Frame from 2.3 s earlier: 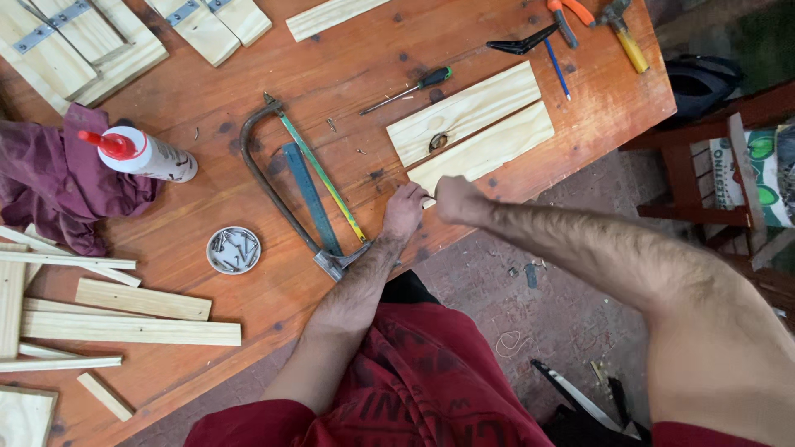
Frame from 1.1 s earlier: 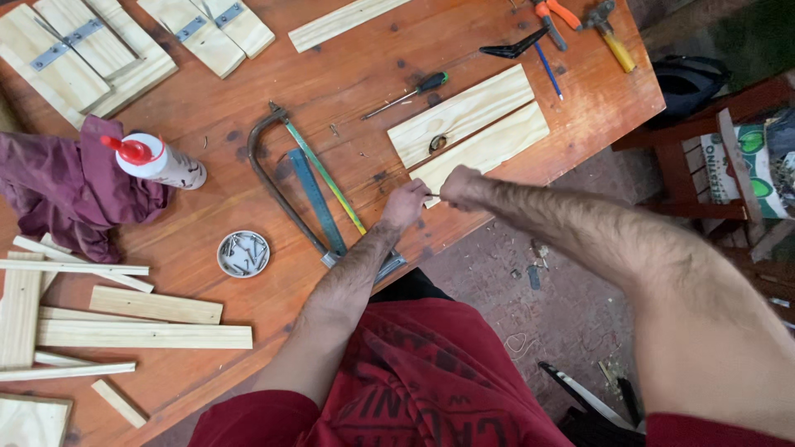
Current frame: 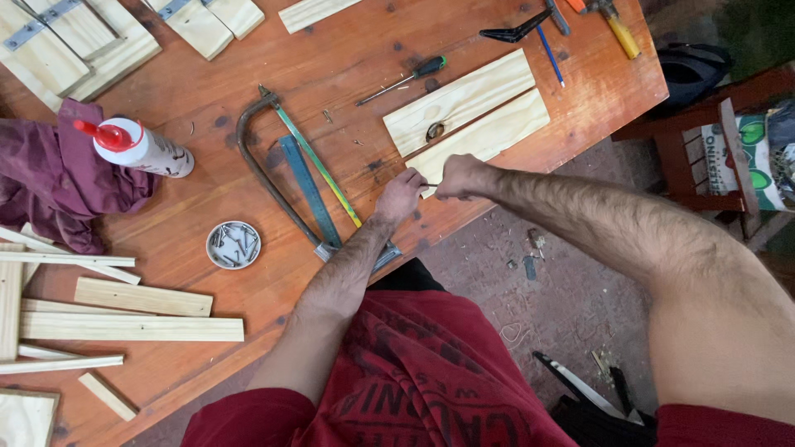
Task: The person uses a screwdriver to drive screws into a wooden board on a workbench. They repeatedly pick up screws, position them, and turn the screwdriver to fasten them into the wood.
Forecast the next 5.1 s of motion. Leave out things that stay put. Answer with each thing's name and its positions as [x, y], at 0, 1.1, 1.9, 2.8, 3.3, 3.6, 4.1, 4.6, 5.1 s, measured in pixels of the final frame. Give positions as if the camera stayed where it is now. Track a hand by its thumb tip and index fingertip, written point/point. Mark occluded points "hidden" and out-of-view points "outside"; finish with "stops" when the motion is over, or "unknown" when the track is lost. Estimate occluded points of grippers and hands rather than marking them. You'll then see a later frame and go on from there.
black and yellow screwdriver: [435, 185] [437, 192] [456, 190] [455, 205] [451, 199] [449, 202] [432, 196] hidden hidden
left hand: [432, 190]/[426, 189] [432, 190]/[427, 188] [421, 185]/[397, 166] [425, 197]/[410, 179] [427, 200]/[427, 194] stops
right hand: [444, 195]/[447, 193] [444, 186]/[448, 195] [460, 203]/[460, 192] [461, 212]/[454, 203] [456, 204]/[451, 200] [458, 203]/[452, 200] [450, 202]/[447, 202] [441, 201]/[449, 207] [439, 207]/[442, 212]

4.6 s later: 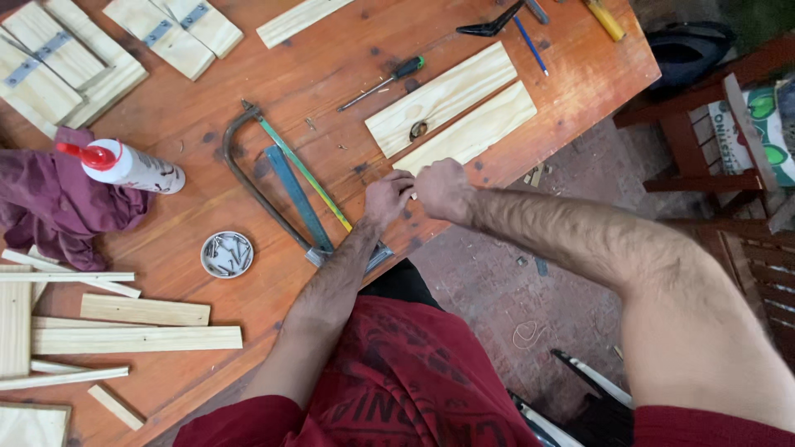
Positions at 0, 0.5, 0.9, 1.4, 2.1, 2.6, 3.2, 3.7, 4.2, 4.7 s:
black and yellow screwdriver: hidden hidden hidden hidden [444, 151] [467, 141] [464, 145] [464, 150] [455, 170] [451, 192]
left hand: [416, 189]/[415, 186] [411, 188]/[410, 187] [409, 194]/[406, 186] [408, 188]/[406, 186] [349, 142]/[350, 139] [316, 129]/[308, 124] [312, 141]/[299, 136] [341, 131]/[342, 126] [404, 185]/[406, 180] [414, 189]/[417, 185]
right hand: [421, 190]/[430, 196] [420, 197]/[424, 202] [417, 186]/[415, 191] [410, 187]/[409, 187] [454, 162]/[456, 150] [476, 148]/[476, 142] [472, 152]/[473, 146] [469, 158]/[469, 153] [458, 181]/[457, 174] [452, 196]/[454, 193]

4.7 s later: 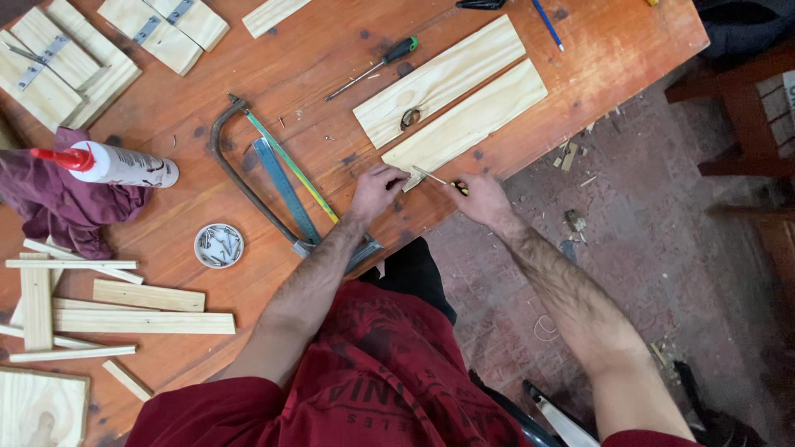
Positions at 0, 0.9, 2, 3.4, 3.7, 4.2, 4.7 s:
black and yellow screwdriver: [445, 183] [418, 177] [404, 174] [402, 172] [400, 175] [401, 175] [408, 171]
right hand: [445, 188]/[449, 184] [430, 184]/[433, 174] [417, 178]/[420, 168] [420, 174]/[416, 163] [427, 177]/[422, 173] [425, 178]/[420, 169] [417, 172]/[423, 165]

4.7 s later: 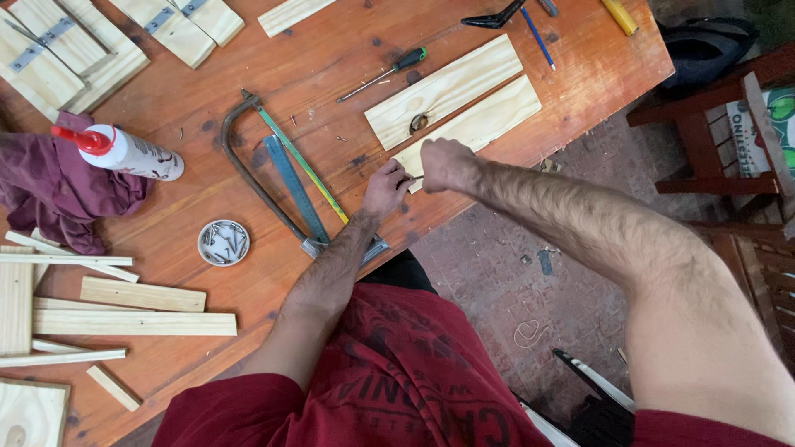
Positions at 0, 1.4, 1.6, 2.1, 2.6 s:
left hand: [415, 182]/[412, 180] [415, 181]/[410, 180] [416, 181]/[412, 179] [414, 177]/[412, 174] [402, 168]/[382, 155]

